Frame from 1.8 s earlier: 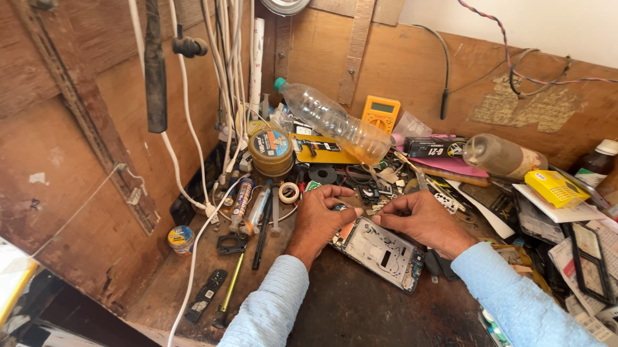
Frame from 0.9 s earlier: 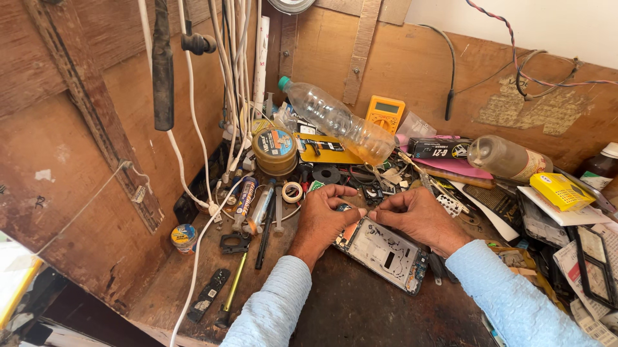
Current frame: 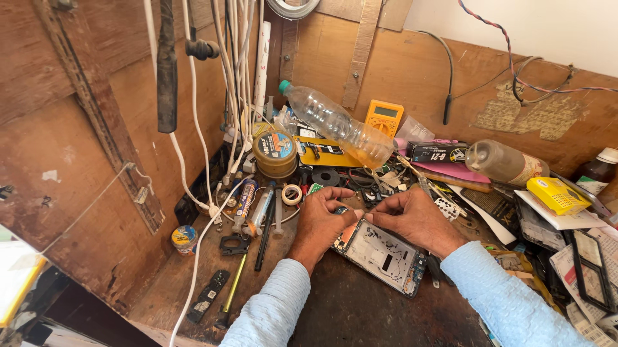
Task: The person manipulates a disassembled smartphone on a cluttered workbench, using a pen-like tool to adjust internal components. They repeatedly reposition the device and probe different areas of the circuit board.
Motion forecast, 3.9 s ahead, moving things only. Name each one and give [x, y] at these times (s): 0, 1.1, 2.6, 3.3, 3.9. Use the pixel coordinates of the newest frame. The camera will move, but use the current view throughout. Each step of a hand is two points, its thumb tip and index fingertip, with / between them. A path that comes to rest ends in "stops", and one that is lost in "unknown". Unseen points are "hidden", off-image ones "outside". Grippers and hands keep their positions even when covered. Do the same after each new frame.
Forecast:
right hand: [370, 219]/[374, 219] [369, 218]/[373, 221] [367, 218]/[371, 221] [367, 220]/[371, 220] [382, 230]/[380, 228]

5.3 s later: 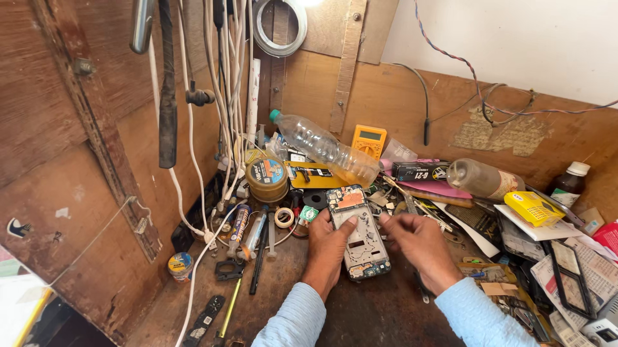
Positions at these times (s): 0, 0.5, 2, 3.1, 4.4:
right hand: [383, 221]/[380, 231] [380, 213]/[378, 221] [376, 217]/[375, 222] [378, 228]/[378, 234] [383, 240]/[382, 246]

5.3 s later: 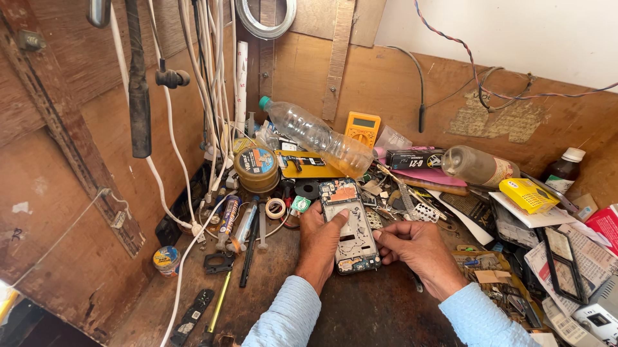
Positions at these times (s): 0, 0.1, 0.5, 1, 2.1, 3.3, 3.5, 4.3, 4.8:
right hand: [377, 235]/[375, 240] [378, 236]/[376, 241] [377, 236]/[376, 243] [378, 239]/[376, 243] [379, 244]/[378, 248] [381, 245]/[379, 247] [380, 246]/[377, 248] [382, 245]/[380, 247] [377, 222]/[373, 229]

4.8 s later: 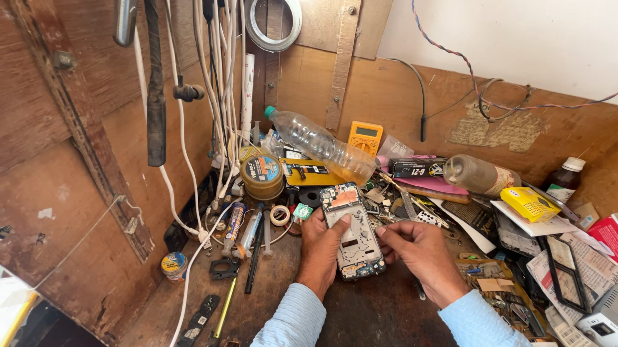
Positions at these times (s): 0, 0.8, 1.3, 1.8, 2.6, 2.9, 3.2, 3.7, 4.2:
disassembled smartphone: [352, 232] [353, 233] [352, 231] [351, 232] [357, 217] [357, 222] [361, 225] [347, 246] [326, 242]
left hand: [348, 216]/[349, 205] [348, 217]/[350, 206] [347, 216]/[347, 205] [347, 217]/[346, 206] [349, 205]/[345, 196] [354, 220]/[346, 209] [332, 227]/[331, 241] [350, 285]/[359, 221] [337, 273]/[319, 213]
right hand: [381, 230]/[376, 236] [379, 232]/[376, 238] [378, 234]/[375, 239] [380, 241]/[378, 246] [410, 250]/[400, 252] [398, 251]/[390, 248] [409, 244]/[404, 239] [393, 250]/[382, 243] [356, 283]/[364, 274]

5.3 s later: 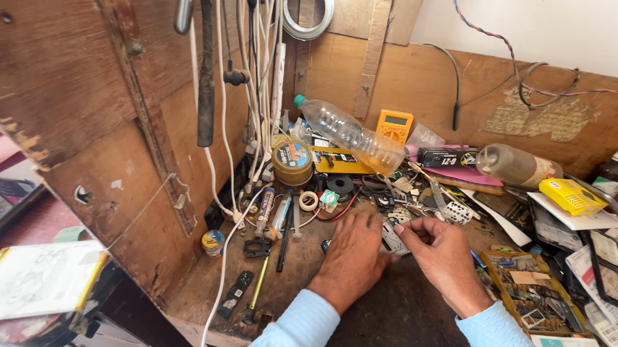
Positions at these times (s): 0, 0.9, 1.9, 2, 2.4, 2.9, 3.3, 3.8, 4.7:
left hand: [393, 258]/[380, 218] [385, 213]/[386, 206] [402, 228]/[402, 230] [398, 228]/[397, 226] [397, 242]/[390, 218] [392, 261]/[376, 220] [382, 270]/[361, 234] [386, 267]/[365, 210] [387, 263]/[369, 208]
right hand: [400, 229]/[401, 233] [420, 222]/[415, 212] [445, 239]/[445, 235] [462, 245]/[472, 244] [467, 267]/[469, 260] [460, 236]/[463, 230] [416, 231]/[418, 225] [398, 222]/[400, 211] [393, 224]/[394, 216]

